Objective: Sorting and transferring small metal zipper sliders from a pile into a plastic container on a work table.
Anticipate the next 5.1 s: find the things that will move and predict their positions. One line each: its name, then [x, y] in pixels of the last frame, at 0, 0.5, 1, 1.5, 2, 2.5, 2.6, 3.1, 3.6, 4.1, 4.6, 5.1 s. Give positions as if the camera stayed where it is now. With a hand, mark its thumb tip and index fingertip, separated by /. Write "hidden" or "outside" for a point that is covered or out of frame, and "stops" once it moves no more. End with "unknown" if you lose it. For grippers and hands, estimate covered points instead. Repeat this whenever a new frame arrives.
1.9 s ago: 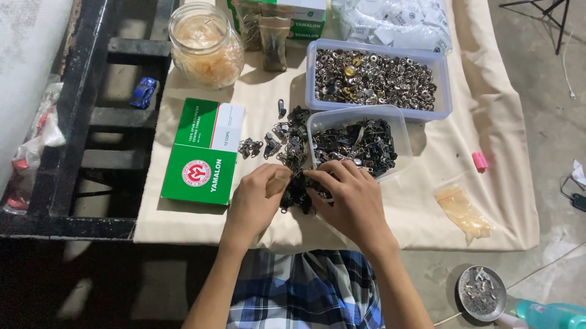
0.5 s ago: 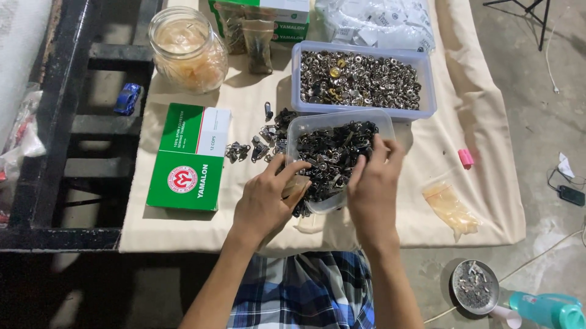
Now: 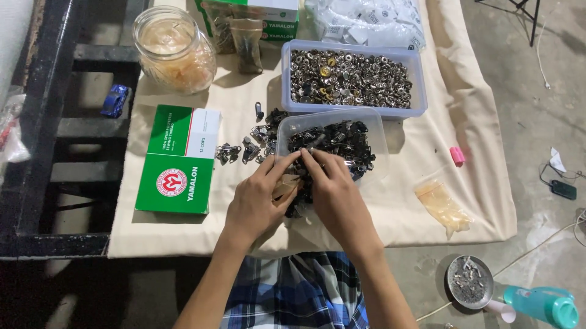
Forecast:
small tan plastic bag: [286, 187] [284, 186] [286, 188] [282, 186] [282, 184] [278, 185] [278, 184] [270, 176] [267, 182] [281, 185] [278, 184] [274, 182]
left hand: [295, 187]/[302, 154] [301, 183]/[302, 162] [307, 192]/[300, 156] [299, 182]/[297, 165] [300, 177]/[297, 164] [293, 173]/[293, 164] [293, 173]/[293, 164] [283, 168]/[288, 157] [286, 171]/[280, 175] [302, 185]/[295, 171] [302, 182]/[294, 172] [286, 175]/[291, 166]
right hand: [321, 178]/[303, 150] [351, 165]/[358, 132] [322, 175]/[305, 145] [351, 167]/[357, 139] [326, 167]/[338, 142] [315, 166]/[338, 141] [321, 162]/[336, 143] [345, 153]/[337, 148] [325, 171]/[333, 141] [320, 175]/[319, 157] [325, 163]/[322, 158] [322, 164]/[327, 145]

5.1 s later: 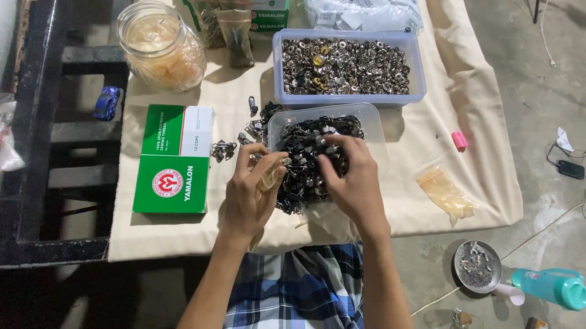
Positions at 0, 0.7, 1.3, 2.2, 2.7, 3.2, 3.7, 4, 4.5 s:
small tan plastic bag: [271, 177] [262, 179] [284, 199] [295, 197] [296, 190] [295, 191] [289, 187] [285, 184] [276, 185]
left hand: [282, 170]/[288, 160] [276, 169]/[284, 162] [303, 195]/[298, 188] [309, 192]/[307, 179] [307, 185]/[307, 168] [308, 186]/[313, 160] [301, 180]/[303, 166] [297, 176]/[299, 167] [288, 178]/[298, 168]
right hand: [320, 156]/[324, 137] [295, 203]/[311, 134] [321, 152]/[324, 135] [341, 156]/[341, 146] [337, 157]/[330, 130] [348, 163]/[337, 138] [340, 155]/[335, 136] [338, 155]/[328, 139] [336, 158]/[329, 139]

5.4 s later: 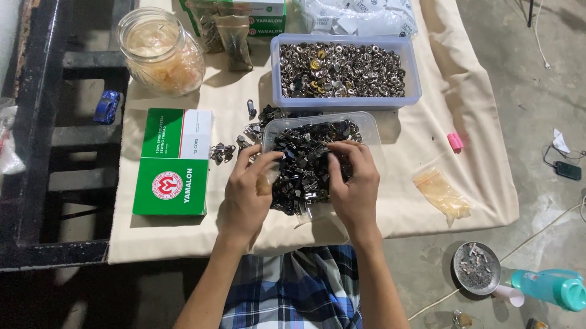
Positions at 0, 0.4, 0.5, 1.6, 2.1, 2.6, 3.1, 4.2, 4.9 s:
small tan plastic bag: [266, 181] [273, 187] [274, 188] hidden [276, 191] [280, 187] [266, 181] [287, 195] [279, 192]
left hand: [271, 172]/[281, 158] [293, 176]/[287, 155] [297, 178]/[288, 156] [250, 161]/[262, 158] [295, 186]/[288, 176] [297, 188]/[292, 177] [291, 181]/[277, 169] [304, 190]/[300, 177] [294, 177]/[296, 173]
right hand: [332, 156]/[329, 146] [332, 160]/[322, 141] [331, 162]/[320, 142] [305, 158]/[304, 148] [315, 166]/[319, 149] [316, 172]/[321, 162] [313, 172]/[300, 161] [314, 183]/[321, 148] [322, 164]/[319, 152]

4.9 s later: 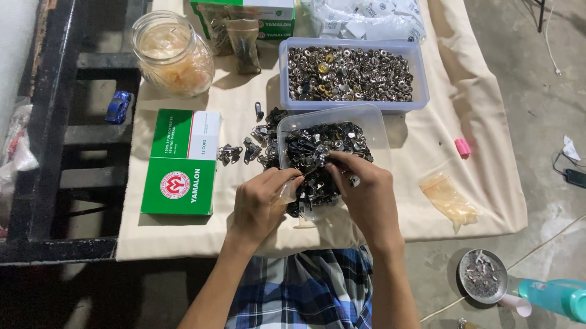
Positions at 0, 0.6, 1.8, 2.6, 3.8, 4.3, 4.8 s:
small tan plastic bag: [286, 193] [271, 185] [261, 168] [268, 171] [267, 172] [265, 176] [274, 173]
left hand: [301, 179]/[302, 174] [301, 191]/[285, 165] [270, 165]/[265, 137] [290, 173]/[273, 141] [287, 173]/[273, 144] [286, 173]/[273, 146] [298, 178]/[280, 148]
right hand: [328, 166]/[326, 154] [322, 160]/[317, 151] [318, 163]/[318, 146] [344, 163]/[329, 142] [344, 167]/[326, 141] [339, 152]/[320, 133] [318, 198]/[333, 156]

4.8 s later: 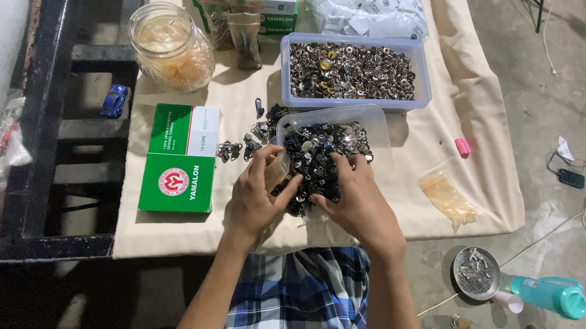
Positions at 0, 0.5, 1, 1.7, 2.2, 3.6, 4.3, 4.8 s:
clear plastic container of dark zipper sliders: [332, 157] [332, 156] [333, 156] [333, 152] [334, 143] [367, 139] stops
small tan plastic bag: [275, 172] [269, 169] [266, 169] [253, 167] [249, 175] hidden [250, 181] [250, 182]
left hand: [299, 178]/[281, 147] [284, 167]/[280, 144] [280, 167]/[279, 145] [266, 155]/[266, 142] [264, 167]/[260, 157] [285, 201]/[267, 170] [266, 174]/[263, 162] [267, 179]/[264, 165]
right hand: [319, 198]/[334, 155] [319, 154]/[325, 140] [310, 175]/[305, 142] [319, 157]/[310, 146] [297, 180]/[292, 173] [305, 187]/[297, 177] [278, 179]/[282, 153] [297, 178]/[286, 160]

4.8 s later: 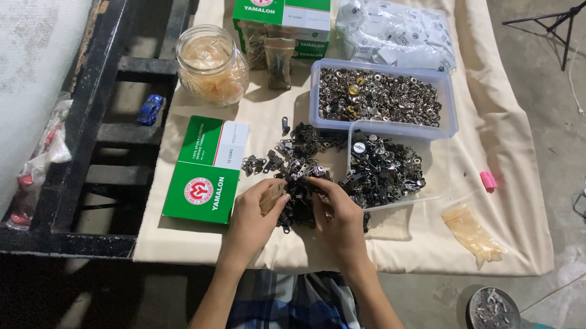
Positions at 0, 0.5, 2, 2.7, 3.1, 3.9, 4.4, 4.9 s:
left hand: [289, 195]/[286, 181] [291, 193]/[289, 184] [277, 180]/[271, 180] [278, 185]/[273, 184] [300, 211]/[292, 190] [281, 188]/[287, 181] [284, 191]/[294, 187] [293, 199]/[289, 183]
right hand: [318, 197]/[309, 178] [317, 196]/[306, 180] [305, 206]/[301, 195] [317, 205]/[312, 189] [310, 209]/[308, 193] [302, 216]/[303, 189] [305, 217]/[304, 191] [325, 206]/[314, 187]

